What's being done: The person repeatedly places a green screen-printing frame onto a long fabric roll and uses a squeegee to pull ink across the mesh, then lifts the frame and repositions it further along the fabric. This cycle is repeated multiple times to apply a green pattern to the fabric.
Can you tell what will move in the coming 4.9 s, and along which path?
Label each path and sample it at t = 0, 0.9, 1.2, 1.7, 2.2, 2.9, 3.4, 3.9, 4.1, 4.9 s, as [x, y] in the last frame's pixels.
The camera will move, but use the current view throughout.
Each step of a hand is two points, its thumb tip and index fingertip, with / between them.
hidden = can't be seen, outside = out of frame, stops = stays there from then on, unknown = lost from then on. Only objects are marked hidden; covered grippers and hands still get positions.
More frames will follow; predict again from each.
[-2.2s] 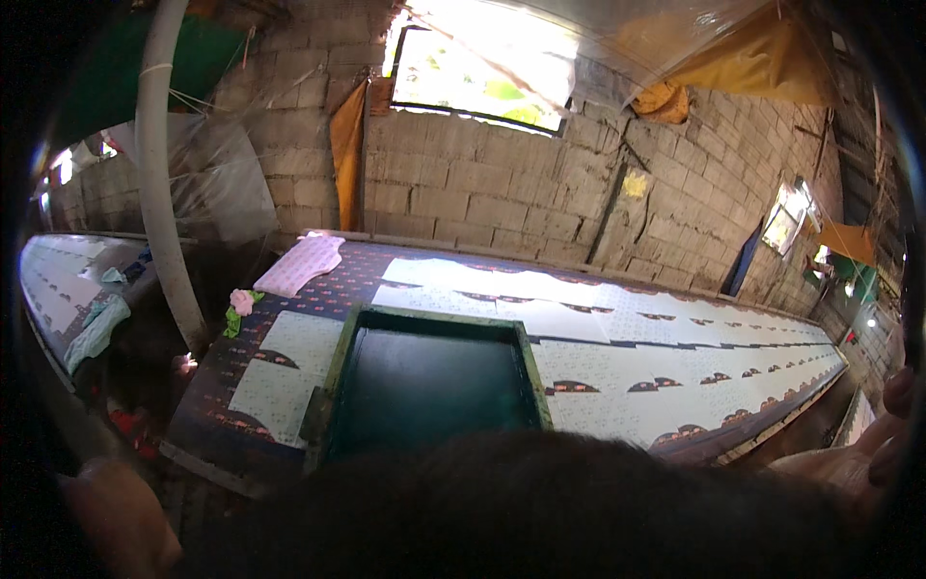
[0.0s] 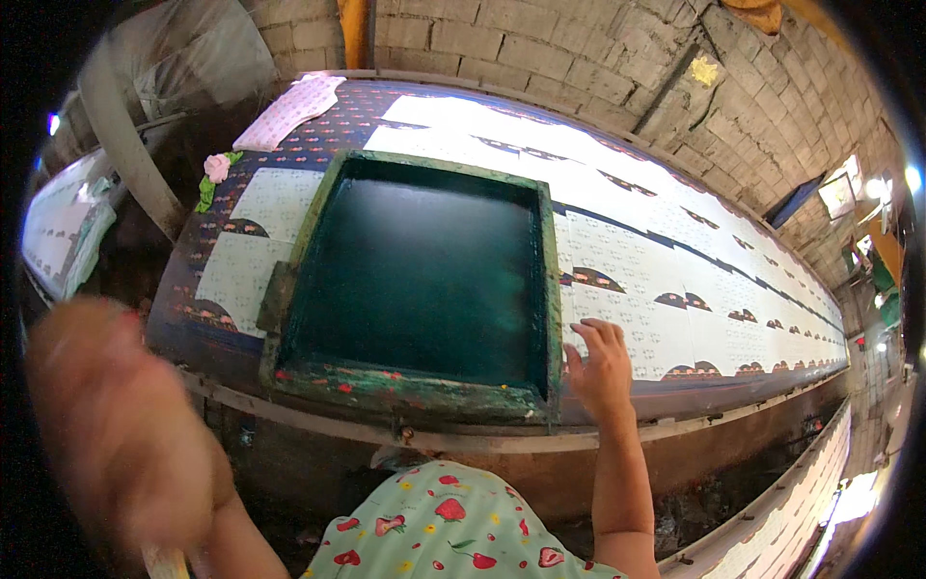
green screen-printing frame: [420, 282] [430, 290] [454, 273] [636, 279] [687, 306] [696, 317] [687, 322] [686, 328] [684, 326] [676, 323]
paint-stained wooden squeegee: [405, 388] [417, 394] [440, 392] [653, 376] [712, 390] [721, 390] [715, 384] [712, 391] [718, 376] [695, 253]
left hand: [161, 363]/[132, 270] [262, 258]/[263, 283] [252, 238]/[259, 251] [461, 220]/[467, 239] [600, 292]/[595, 298] [620, 307]/[616, 323] [630, 306]/[616, 328] [633, 309]/[615, 313] [630, 311]/[613, 313] [618, 318]/[602, 319]
right hand: [570, 351]/[577, 328] [541, 358]/[556, 332] [571, 342]/[584, 315] [703, 337]/[712, 317] [729, 363]/[735, 346] [732, 373]/[738, 357] [708, 396]/[701, 382] [708, 404]/[701, 388] [706, 387]/[701, 372] [679, 256]/[673, 247]

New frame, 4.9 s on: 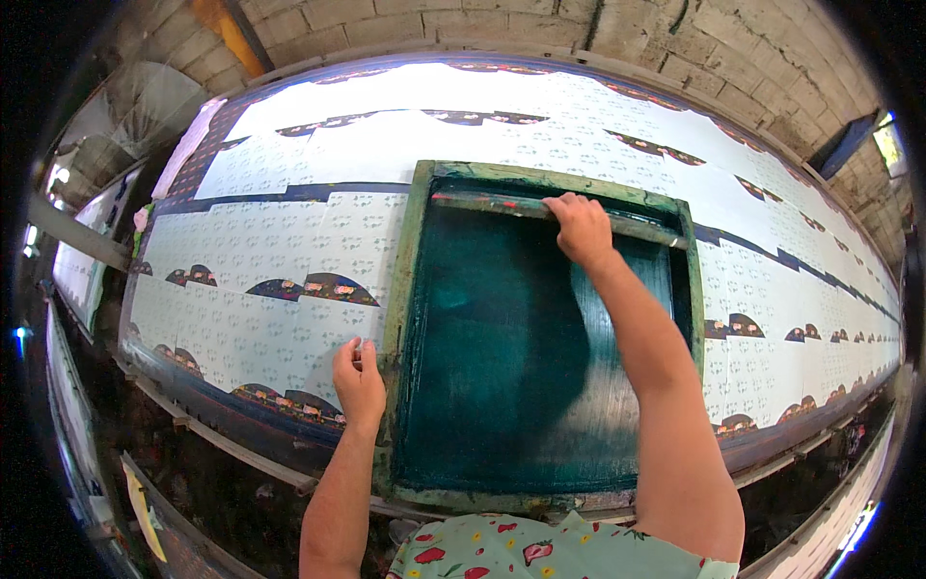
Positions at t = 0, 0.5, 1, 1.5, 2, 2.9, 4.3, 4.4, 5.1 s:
green screen-printing frame: [543, 340] [539, 334] [540, 343] [545, 353] [556, 347] [558, 341] [578, 345] [582, 341] [768, 342]
paint-stained wooden squeegee: [557, 214] [554, 203] [558, 243] [546, 408] [545, 475] [541, 471] [549, 486] [548, 486] [755, 446]
left hand: [365, 344]/[358, 340] [361, 350]/[354, 344] [365, 340]/[362, 340] [371, 329]/[376, 340] [378, 326]/[382, 323] [348, 325]/[347, 336] [348, 318]/[343, 342] [338, 310]/[329, 336] [587, 299]/[589, 316]
right hand: [563, 219]/[546, 203] [570, 210]/[552, 196] [568, 250]/[551, 235] [563, 419]/[546, 403] [527, 496]/[533, 466] [679, 413]/[693, 380] [732, 427]/[710, 395] [740, 430]/[718, 393] [830, 378]/[818, 351]

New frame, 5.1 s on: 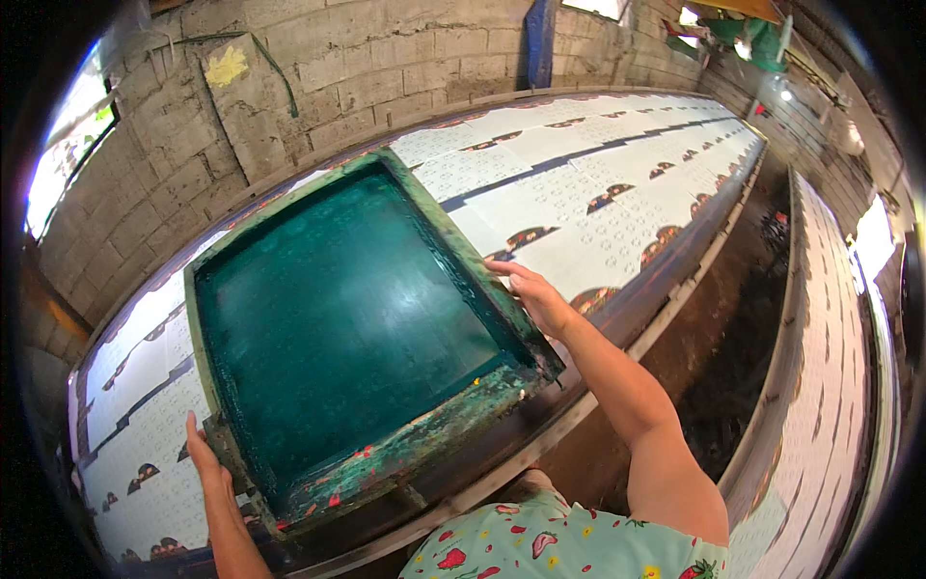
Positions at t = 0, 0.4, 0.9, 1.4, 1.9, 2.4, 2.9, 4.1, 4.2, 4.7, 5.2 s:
green screen-printing frame: [354, 336] [483, 269] [523, 262] [506, 284] [510, 278] [513, 285] [513, 278] [502, 283] [502, 286] [512, 282] [514, 279]
paint-stained wooden squeegee: [408, 446] [551, 367] [590, 347] [584, 356] [578, 346] [584, 354] [533, 294] [458, 210] [465, 219] [547, 313] [586, 346]
left hand: [190, 414]/[216, 421] [313, 368]/[336, 369] [383, 357]/[395, 358] [396, 355]/[411, 376] [409, 338]/[415, 364] [418, 332]/[406, 347] [417, 340]/[402, 350] [404, 365]/[393, 374] [402, 365]/[399, 371] [400, 355]/[397, 354] [397, 349]/[390, 347]
right hand: [511, 278]/[486, 265] [610, 237]/[589, 235] [640, 230]/[620, 230] [621, 296]/[613, 278] [603, 340]/[577, 338] [609, 348]/[582, 343] [549, 296]/[523, 288] [468, 210]/[453, 210] [475, 219]/[460, 219] [562, 310]/[544, 308] [586, 369]/[571, 345]

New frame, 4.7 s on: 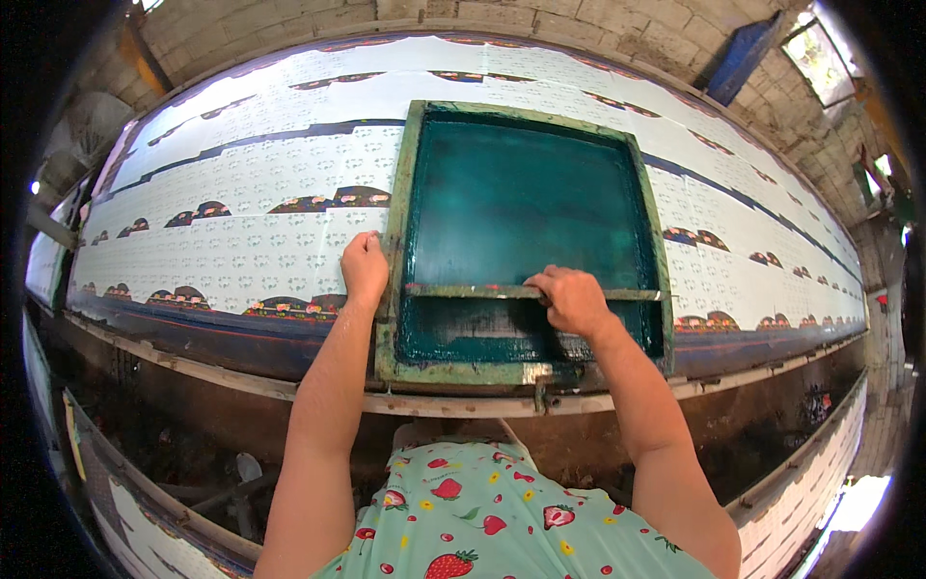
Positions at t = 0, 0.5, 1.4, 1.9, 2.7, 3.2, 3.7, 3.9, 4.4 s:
green screen-printing frame: [528, 239] [536, 239] [541, 238] [550, 238] [689, 237] [762, 261] [768, 266] [762, 267] [748, 272]
paint-stained wooden squeegee: [532, 292] [540, 355] [531, 364] [540, 371] [688, 339] [760, 340] [766, 346] [758, 349] [756, 347]
left hand: [372, 236]/[374, 233] [373, 229]/[373, 223] [342, 238]/[336, 251] [350, 236]/[343, 259] [469, 166]/[478, 201] [680, 230]/[664, 236] [706, 258]/[700, 266] [714, 256]/[702, 269] [714, 254]/[693, 277]
right hand: [550, 303]/[533, 286] [520, 376]/[528, 342] [654, 312]/[662, 284] [702, 306]/[679, 289] [774, 285]/[758, 261] [804, 297]/[792, 283] [810, 305]/[798, 293] [808, 307]/[796, 294] [790, 335]/[786, 330]

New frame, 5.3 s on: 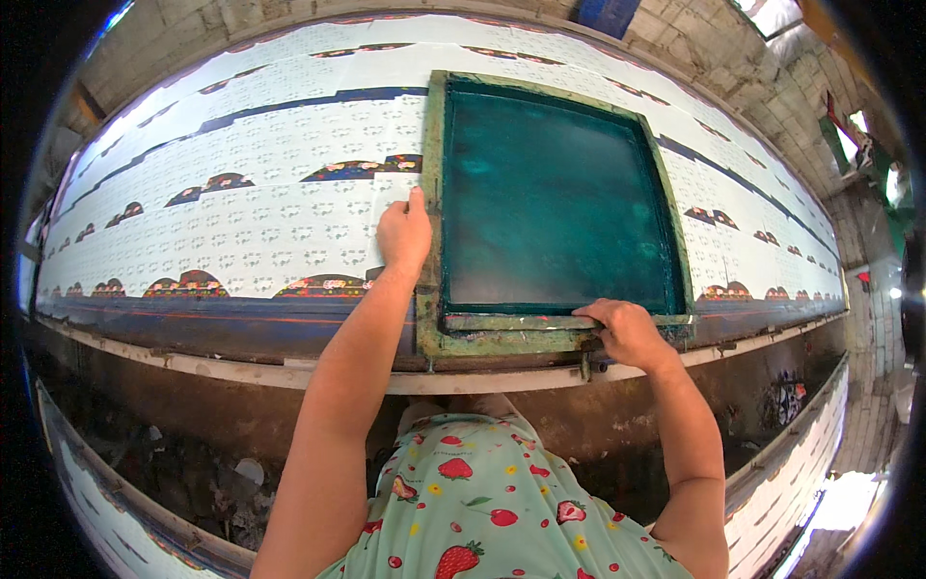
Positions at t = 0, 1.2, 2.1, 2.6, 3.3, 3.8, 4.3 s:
green screen-printing frame: [557, 210] [545, 212] [542, 209] [557, 205] [536, 209] [576, 214] [571, 213]
paint-stained wooden squeegee: [567, 321] [545, 115] [549, 166] [572, 302] [589, 331] [540, 336] [552, 341]
left hand: [417, 189]/[415, 215] [385, 211]/[370, 217] [396, 203]/[389, 214] [413, 195]/[399, 210] [372, 198]/[363, 215] [348, 203]/[332, 224] [342, 203]/[348, 233]
right hand: [604, 328]/[581, 312] [557, 122]/[542, 108] [572, 171]/[559, 163] [595, 312]/[580, 295] [639, 354]/[647, 327] [682, 297]/[683, 274] [697, 293]/[683, 278]

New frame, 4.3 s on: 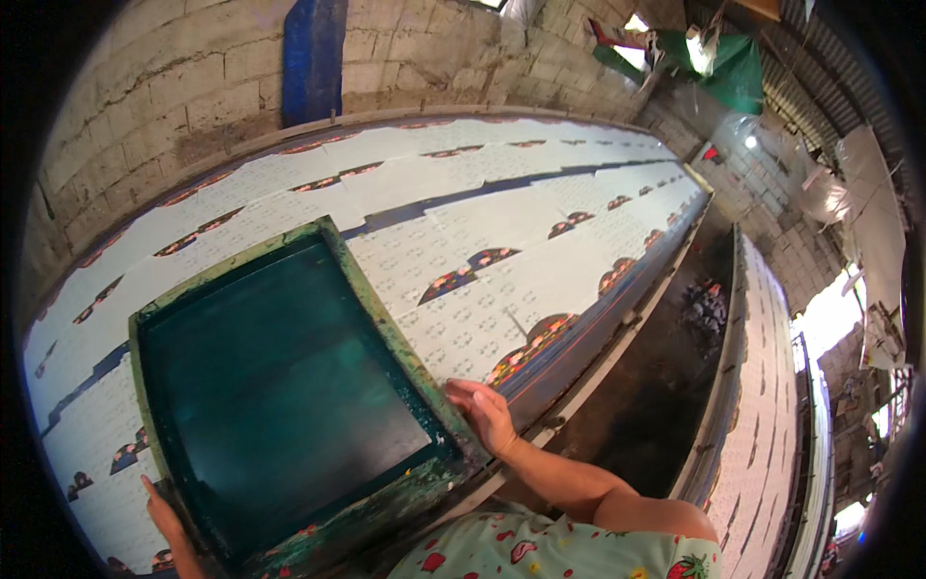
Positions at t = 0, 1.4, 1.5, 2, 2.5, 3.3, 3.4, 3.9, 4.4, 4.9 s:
green screen-printing frame: [287, 398] [559, 253] [566, 250] [582, 244] [568, 257] [561, 260] [561, 257] [554, 259] [544, 260] [539, 265]
paint-stained wooden squeegee: [354, 518] [599, 326] [605, 321] [616, 310] [619, 311] [612, 312] [609, 310] [558, 248] [501, 190] [498, 188]
left hand: [140, 475]/[166, 488] [416, 314]/[429, 328] [430, 312]/[442, 325] [474, 291]/[488, 307] [461, 300]/[464, 315] [496, 284]/[476, 302] [495, 284]/[475, 301] [490, 295]/[471, 308] [490, 305]/[468, 321] [488, 312]/[470, 326]
right hand: [475, 395]/[453, 382] [633, 251]/[616, 244] [637, 249]/[621, 243] [643, 250]/[627, 243] [630, 319]/[623, 308] [626, 308]/[610, 303] [624, 307]/[609, 300] [566, 250]/[553, 243] [508, 194]/[494, 187] [506, 186]/[494, 181]

